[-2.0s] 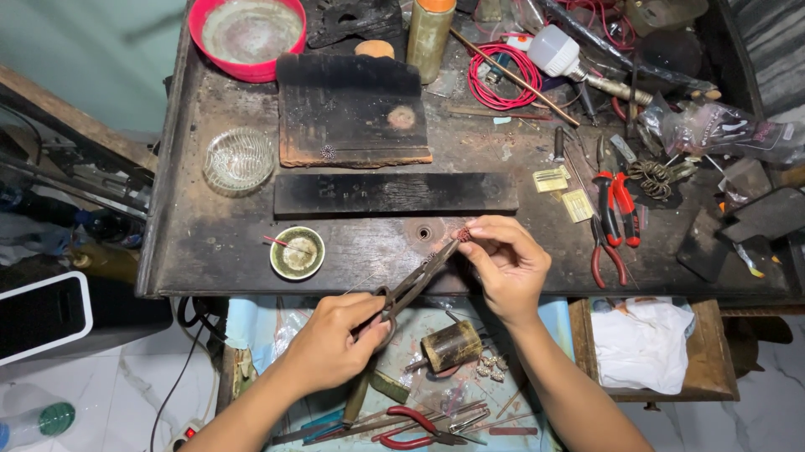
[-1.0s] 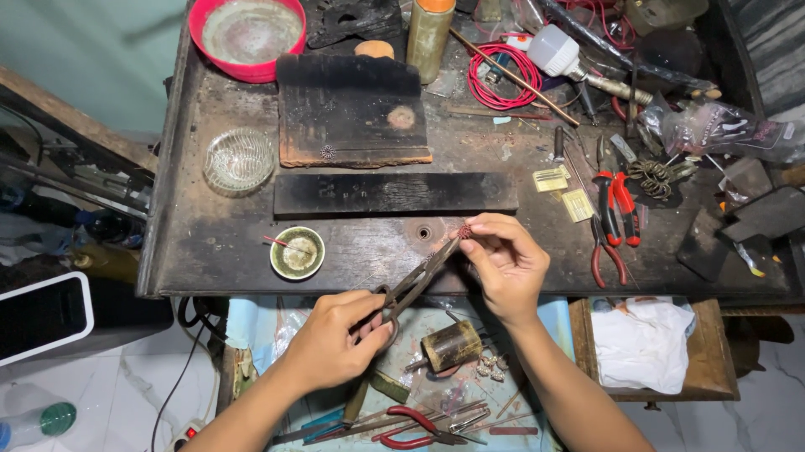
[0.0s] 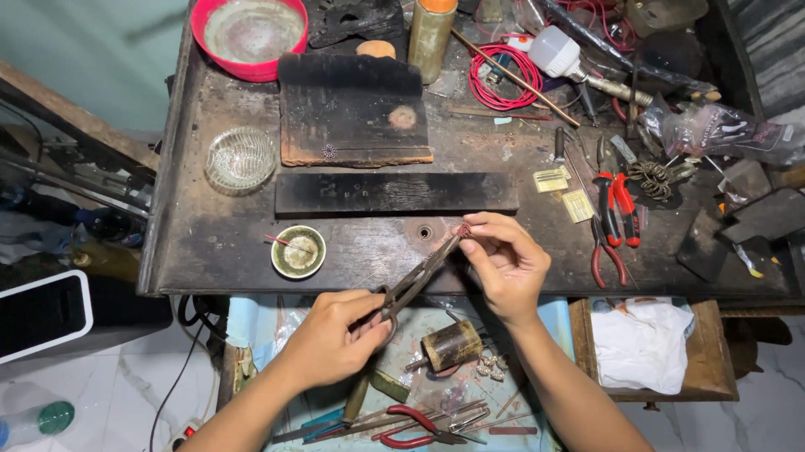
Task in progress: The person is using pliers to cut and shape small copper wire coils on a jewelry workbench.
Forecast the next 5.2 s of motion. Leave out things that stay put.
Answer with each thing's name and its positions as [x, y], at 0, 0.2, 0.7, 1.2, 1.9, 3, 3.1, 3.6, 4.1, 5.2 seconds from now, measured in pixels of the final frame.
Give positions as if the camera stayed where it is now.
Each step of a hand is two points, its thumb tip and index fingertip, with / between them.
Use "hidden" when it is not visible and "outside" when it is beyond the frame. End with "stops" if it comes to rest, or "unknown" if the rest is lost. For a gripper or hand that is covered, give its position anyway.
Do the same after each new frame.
left hand: [388, 323]/[384, 327] [389, 324]/[388, 321] [389, 324]/[388, 317] [387, 322]/[387, 327] [389, 325]/[389, 311] [389, 325]/[389, 326] [389, 326]/[388, 324] [389, 326]/[391, 326] [387, 322]/[371, 342] [389, 327]/[389, 325]

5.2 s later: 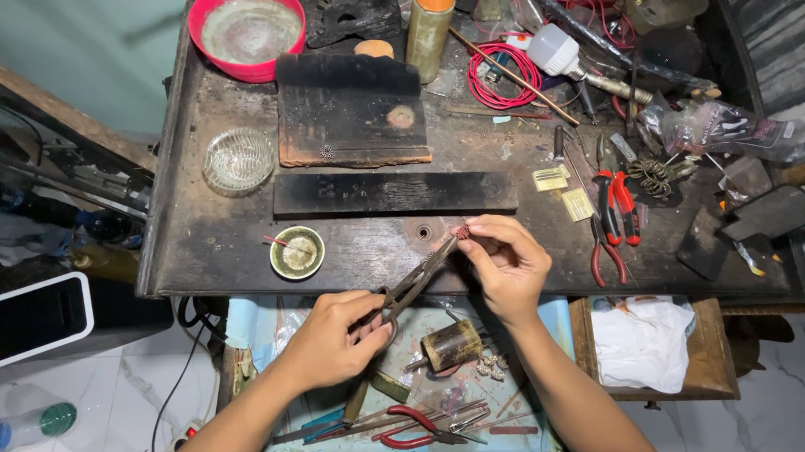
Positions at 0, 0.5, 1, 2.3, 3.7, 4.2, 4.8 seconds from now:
dark metal shears: [409, 285] [410, 285] [408, 282] [371, 340] [362, 334] hidden hidden
red-handled needle-nose pliers: [428, 432] [428, 432] [428, 432] [428, 432] [449, 410] [425, 280] [420, 283]
left hand: [388, 326]/[388, 324] [389, 327]/[386, 323] [387, 324]/[385, 319] [344, 359]/[323, 365] [437, 400]/[467, 393] [422, 281]/[446, 267] [422, 284]/[429, 284]

